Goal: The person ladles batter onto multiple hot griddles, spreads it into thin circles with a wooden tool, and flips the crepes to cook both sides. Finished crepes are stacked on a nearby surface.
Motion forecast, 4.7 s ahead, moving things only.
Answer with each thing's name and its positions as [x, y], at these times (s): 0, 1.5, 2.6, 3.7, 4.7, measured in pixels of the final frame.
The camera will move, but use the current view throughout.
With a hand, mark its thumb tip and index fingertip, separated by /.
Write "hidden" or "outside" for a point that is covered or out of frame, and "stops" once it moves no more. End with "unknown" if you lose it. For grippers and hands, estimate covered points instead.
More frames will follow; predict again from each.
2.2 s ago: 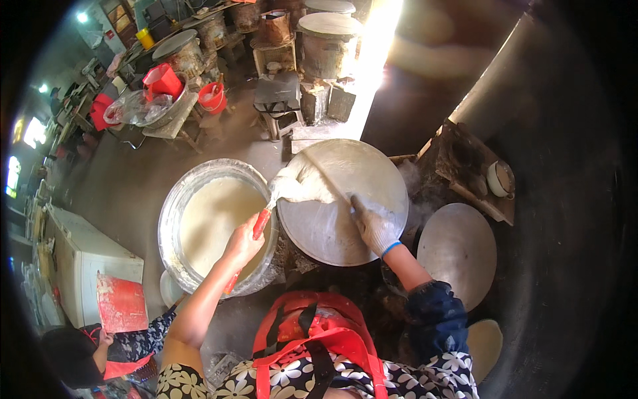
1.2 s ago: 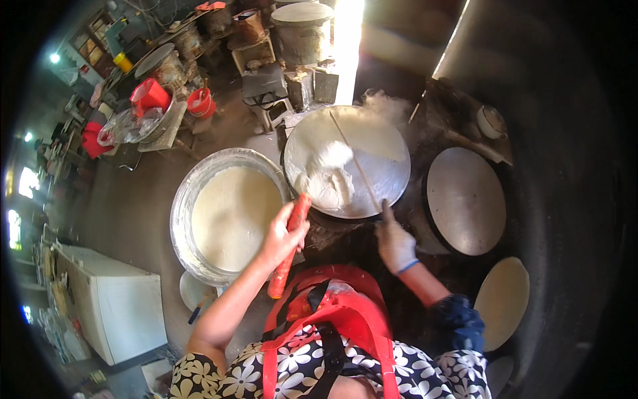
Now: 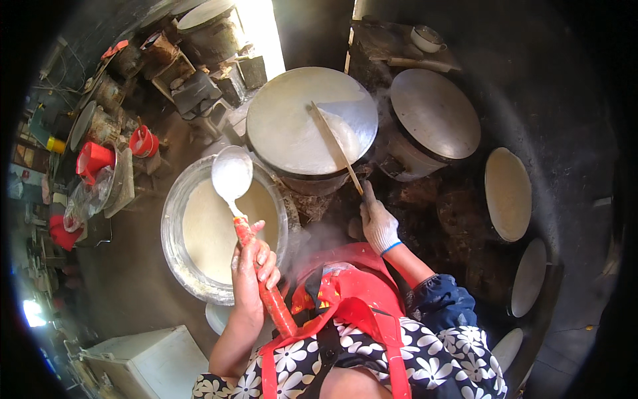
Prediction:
metal ladle with red handle: [244, 231] [310, 146] [302, 171] [281, 163] [424, 100]
long wooden spreader stick: [339, 151] [365, 99] [367, 121] [314, 132] [452, 119]
left hand: [252, 237]/[260, 224] [317, 151]/[318, 150] [308, 167]/[312, 165] [282, 156]/[289, 157] [427, 92]/[431, 99]
right hand: [364, 210]/[369, 182] [381, 148]/[387, 127] [371, 178]/[378, 159] [345, 186]/[344, 163] [448, 169]/[452, 158]

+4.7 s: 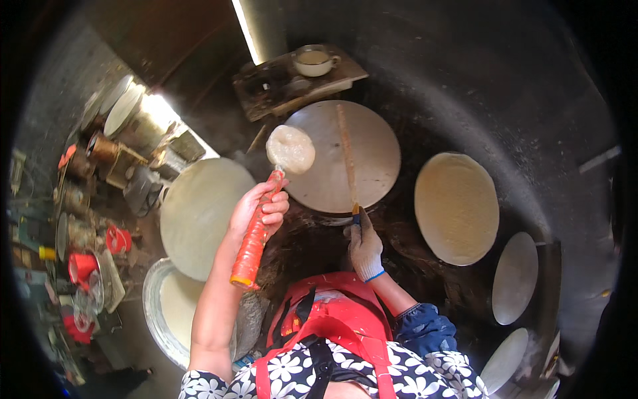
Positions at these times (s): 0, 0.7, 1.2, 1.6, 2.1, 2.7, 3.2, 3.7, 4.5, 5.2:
metal ladle with red handle: [271, 190] [355, 148] [334, 131] [325, 126] [291, 143] [276, 140] [275, 168] [270, 207] [314, 242] [232, 241]
long wooden spreader stick: [348, 163] [392, 166] [370, 143] [354, 144] [338, 143] [325, 159] [322, 164] [319, 165] [371, 189] [351, 206]
left hand: [270, 180]/[284, 181] [365, 151]/[358, 143] [334, 142]/[335, 120] [323, 137]/[324, 119] [287, 154]/[289, 135] [280, 147]/[275, 130] [275, 178]/[270, 156] [273, 219]/[268, 197] [318, 252]/[315, 228] [241, 248]/[246, 235]
right hand: [355, 227]/[361, 209] [389, 223]/[403, 204] [366, 196]/[380, 179] [345, 190]/[360, 174] [337, 191]/[349, 172] [357, 204]/[358, 184] [348, 209]/[349, 187] [364, 185]/[352, 167] [409, 211]/[400, 188] [353, 251]/[369, 229]

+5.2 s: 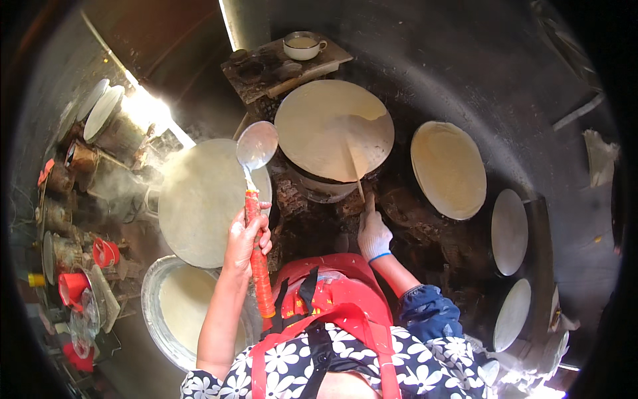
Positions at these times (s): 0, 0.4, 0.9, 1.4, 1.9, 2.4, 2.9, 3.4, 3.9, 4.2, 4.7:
metal ladle with red handle: [252, 209] [270, 216] [298, 190] [315, 182] [320, 177] [308, 190] [316, 188] [308, 139] [307, 171] [286, 157] [297, 160]
long wooden spreader stick: [356, 174] [344, 188] [343, 186] [373, 170] [386, 123] [387, 125] [385, 141] [347, 142] [332, 165] [374, 136] [362, 147]
left hand: [264, 215]/[265, 203] [278, 218]/[282, 211] [307, 188]/[306, 188] [323, 179]/[321, 182] [327, 176]/[327, 178] [315, 190]/[318, 190] [324, 185]/[324, 189] [318, 136]/[312, 141] [315, 172]/[313, 173] [291, 151]/[300, 154] [293, 152]/[319, 154]
right hand: [363, 217]/[375, 193] [361, 235]/[368, 212] [383, 231]/[383, 208] [403, 216]/[404, 196] [387, 166]/[399, 150] [379, 173]/[391, 158] [375, 188]/[387, 174] [359, 179]/[364, 160] [344, 206]/[349, 185] [372, 175]/[379, 150] [363, 177]/[370, 163]

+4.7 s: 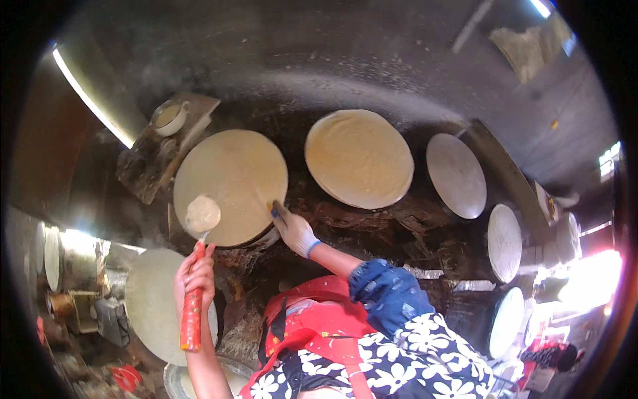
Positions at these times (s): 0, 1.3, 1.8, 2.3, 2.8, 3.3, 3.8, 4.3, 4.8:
metal ladle with red handle: [198, 257] outside outside [247, 388] [233, 398] outside outside outside [388, 307]
long wooden spreader stick: [261, 193] [231, 298] [236, 383] [224, 378] [239, 392] outside outside [232, 346] [419, 258]
left hand: [192, 251]/[213, 241] outside outside/[262, 395] [239, 388]/[245, 384] outside/[227, 392] outside outside outside/[208, 394] [376, 301]/[411, 295]
right hand: [276, 221]/[277, 202] [297, 317]/[280, 302] [258, 376]/[247, 371] [246, 378]/[240, 370] [265, 393]/[264, 386] outside outside [321, 355]/[298, 352] [455, 287]/[455, 277]

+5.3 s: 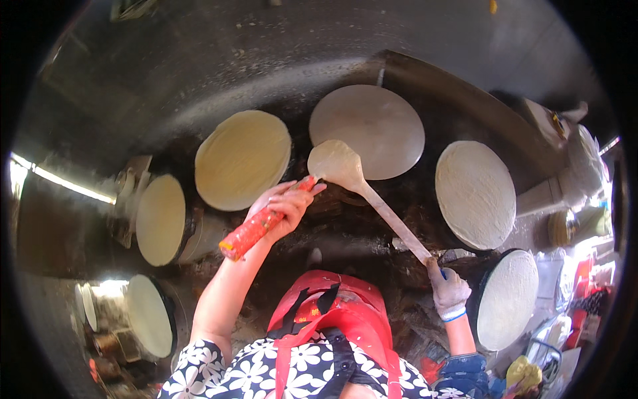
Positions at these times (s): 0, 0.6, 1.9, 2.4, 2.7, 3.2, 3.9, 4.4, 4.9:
metal ladle with red handle: [297, 192] [385, 120] [360, 109] [321, 113] [296, 125] [318, 116] [303, 157] [320, 179] [315, 164]
long wooden spreader stick: [385, 211] [423, 156] [389, 134] [368, 125] [393, 120] [388, 135] [348, 121] [360, 127] [382, 128]
left hand: [294, 180]/[326, 183] [394, 109]/[394, 118] [355, 114]/[358, 109] [318, 120]/[319, 112] [294, 133]/[294, 120] [317, 123]/[316, 110] [304, 167]/[299, 152] [322, 193]/[319, 175] [319, 170]/[314, 154]
right hand: [439, 273]/[431, 260] [403, 219]/[424, 202] [374, 175]/[390, 163] [361, 166]/[374, 150] [382, 158]/[393, 144] [389, 178]/[396, 160] [383, 151]/[379, 133] [403, 158]/[396, 139] [395, 194]/[394, 170]

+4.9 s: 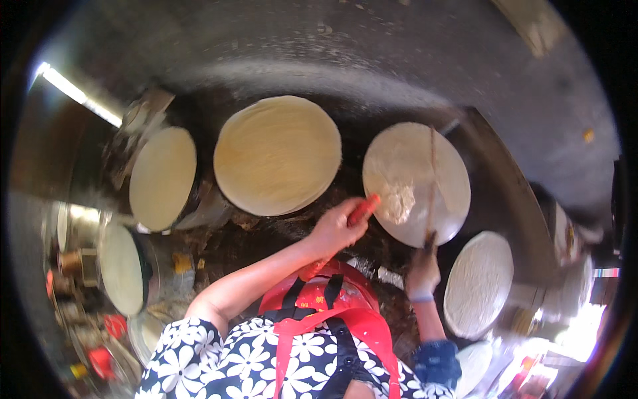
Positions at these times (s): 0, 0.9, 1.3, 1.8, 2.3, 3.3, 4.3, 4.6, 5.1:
metal ladle with red handle: [361, 212] [302, 217] [321, 217] [356, 217] [368, 223] [369, 216] [369, 220] [360, 203] [288, 216]
long wooden spreader stick: [432, 187] [381, 211] [422, 228] [434, 218] [452, 215] [432, 218] [393, 202] [405, 174] [394, 193]
left hand: [362, 222]/[363, 199] [304, 232]/[311, 224] [323, 233]/[327, 224] [355, 234]/[358, 226] [369, 238]/[370, 232] [380, 217]/[377, 222] [378, 219]/[374, 222] [361, 198]/[373, 206] [282, 206]/[314, 212]
right hand: [412, 256]/[422, 234] [358, 254]/[381, 242] [393, 280]/[413, 268] [418, 274]/[436, 260] [411, 254]/[435, 247] [392, 256]/[414, 249] [384, 260]/[395, 243] [406, 253]/[422, 230] [376, 248]/[394, 232]

